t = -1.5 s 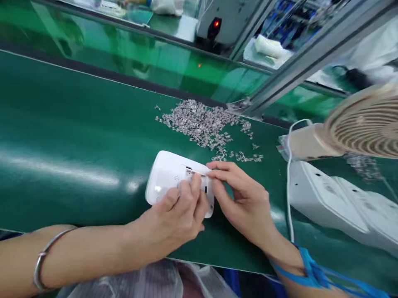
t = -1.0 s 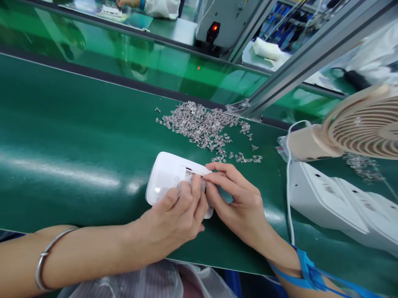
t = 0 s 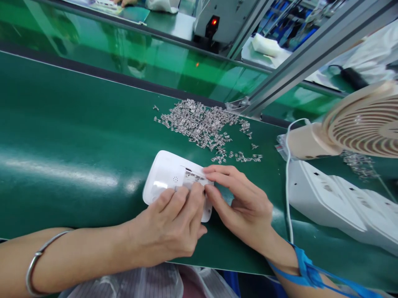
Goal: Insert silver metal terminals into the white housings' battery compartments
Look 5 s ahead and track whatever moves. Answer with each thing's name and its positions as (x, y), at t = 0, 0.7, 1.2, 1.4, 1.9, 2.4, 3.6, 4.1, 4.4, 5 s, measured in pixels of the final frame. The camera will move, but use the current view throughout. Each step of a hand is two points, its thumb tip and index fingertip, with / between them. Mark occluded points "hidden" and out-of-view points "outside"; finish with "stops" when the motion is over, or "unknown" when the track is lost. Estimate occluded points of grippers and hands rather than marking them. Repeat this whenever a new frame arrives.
left hand: (206, 223)/(207, 193) (202, 218)/(201, 191) (202, 220)/(202, 191) (201, 218)/(201, 192) (203, 218)/(198, 197) (207, 220)/(197, 205) (204, 211)/(196, 207) (200, 210)/(190, 214) (199, 208)/(193, 211) (197, 210)/(196, 208)
right hand: (209, 186)/(204, 180) (205, 188)/(199, 187) (206, 187)/(195, 186) (205, 189)/(194, 187) (205, 191)/(196, 190) (202, 194)/(194, 197) (203, 206)/(201, 204) (203, 203)/(198, 202) (204, 205)/(195, 203) (199, 226)/(196, 202)

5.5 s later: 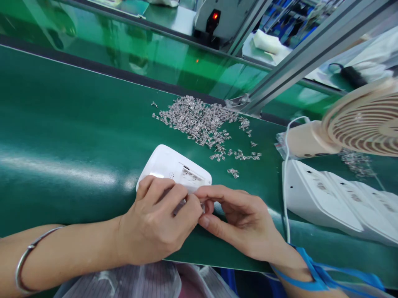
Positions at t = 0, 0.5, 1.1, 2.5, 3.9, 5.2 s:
white plastic housing: (173, 180) (174, 181) (173, 180) (188, 171) (184, 168) (182, 168)
small silver metal terminal: (203, 208) (204, 206) (207, 187) (208, 178) hidden hidden
left hand: (191, 204)/(191, 206) (194, 205)/(191, 205) (201, 213)/(190, 200) (195, 219)/(203, 203) (193, 207)/(197, 182) (193, 198)/(194, 181)
right hand: (200, 216)/(193, 195) (201, 212)/(198, 205) (208, 189)/(211, 196) (212, 180)/(212, 185) (205, 179)/(200, 183) (203, 178)/(199, 181)

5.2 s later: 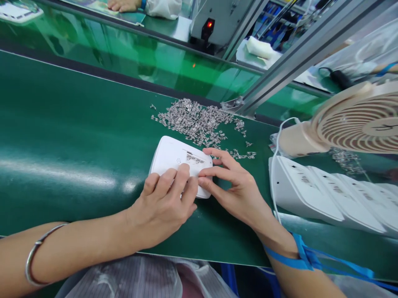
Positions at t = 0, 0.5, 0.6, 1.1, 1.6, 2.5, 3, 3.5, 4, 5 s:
white plastic housing: (181, 167) (181, 170) (180, 170) (182, 169) (181, 171) (181, 170) (197, 196) (200, 187) (197, 190) (198, 181)
left hand: (192, 196)/(192, 179) (194, 200)/(193, 181) (195, 200)/(193, 182) (195, 203)/(188, 183) (193, 199)/(189, 183) (196, 210)/(197, 186) (211, 260)/(196, 212) (191, 221)/(203, 202) (191, 221)/(200, 201) (205, 233)/(204, 213)
right hand: (201, 176)/(198, 179) (200, 177)/(195, 177) (200, 177)/(194, 179) (200, 178)/(196, 183) (203, 179)/(202, 186) (206, 176)/(200, 181) (216, 169)/(208, 171) (219, 172)/(211, 177) (212, 176)/(204, 181) (221, 167)/(218, 167)

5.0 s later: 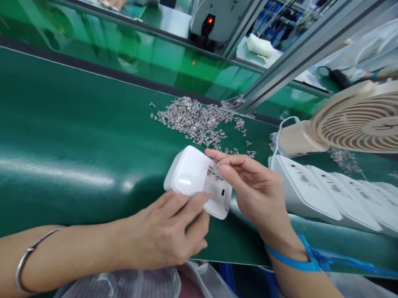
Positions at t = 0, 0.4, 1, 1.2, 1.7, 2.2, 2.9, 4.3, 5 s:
white plastic housing: (199, 182) (199, 170) (79, 153) (79, 153) (79, 153) (79, 153) (79, 153) hidden hidden
white plastic housing: (301, 187) (301, 187) (291, 188) (279, 202) (289, 214) (331, 242) outside (195, 210) (195, 207)
small silver metal terminal: (218, 166) (234, 158) hidden hidden hidden hidden hidden hidden hidden
left hand: (205, 234)/(204, 214) (190, 209)/(207, 190) (162, 176)/(164, 146) (177, 194)/(185, 174) (192, 209)/(196, 194) (343, 278)/(304, 256) (328, 225)/(327, 214) (215, 240)/(213, 196) (212, 239)/(211, 196)
right hand: (222, 167)/(219, 167) (236, 162)/(233, 159) (280, 196)/(273, 197) (275, 226)/(268, 223) (313, 224)/(312, 228) (360, 253)/(350, 251) outside (226, 205)/(218, 202) (269, 199)/(267, 186)

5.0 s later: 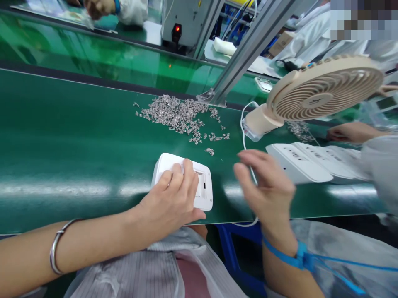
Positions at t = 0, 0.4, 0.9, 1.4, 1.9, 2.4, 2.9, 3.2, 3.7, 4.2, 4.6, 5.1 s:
white plastic housing: (183, 180) (59, 131) outside stops
white plastic housing: (297, 163) (295, 169) (183, 177) (174, 175) (159, 184) (164, 178) stops
small silver metal terminal: hidden hidden hidden hidden (197, 143) (182, 164) (179, 165) (181, 163) hidden hidden hidden hidden
left hand: (202, 208)/(196, 172) (112, 157)/(95, 134) (170, 198)/(173, 183) (149, 196)/(156, 183) (183, 210)/(187, 181) (188, 197)/(185, 174) stops
right hand: (239, 165)/(236, 155) (282, 176)/(311, 171) (208, 180)/(210, 149) (203, 138)/(200, 138) (202, 145)/(196, 144) (186, 161)/(184, 165) (185, 163)/(182, 166) (186, 161)/(183, 166) (193, 168)/(183, 167) (191, 173)/(181, 168) (190, 167)/(186, 168) (188, 166)/(182, 168)

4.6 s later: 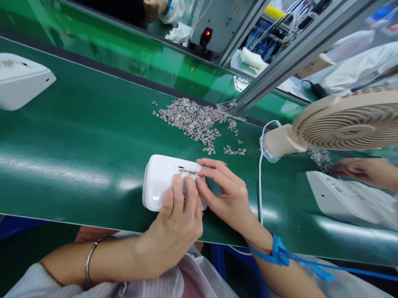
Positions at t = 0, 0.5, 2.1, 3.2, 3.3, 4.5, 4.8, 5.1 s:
white plastic housing: (174, 184) (174, 184) (175, 187) (55, 104) stops
white plastic housing: (335, 198) (335, 198) (335, 198) (315, 209) (313, 210) (173, 187) (170, 180) (198, 196)
small silver metal terminal: hidden hidden hidden hidden hidden hidden (208, 148) (217, 152)
left hand: (195, 208)/(197, 184) (196, 207)/(197, 183) (197, 206)/(196, 181) (145, 168)/(143, 141) (144, 168)/(143, 142) (162, 214)/(152, 181) (166, 209)/(145, 182) (192, 241)/(188, 212)

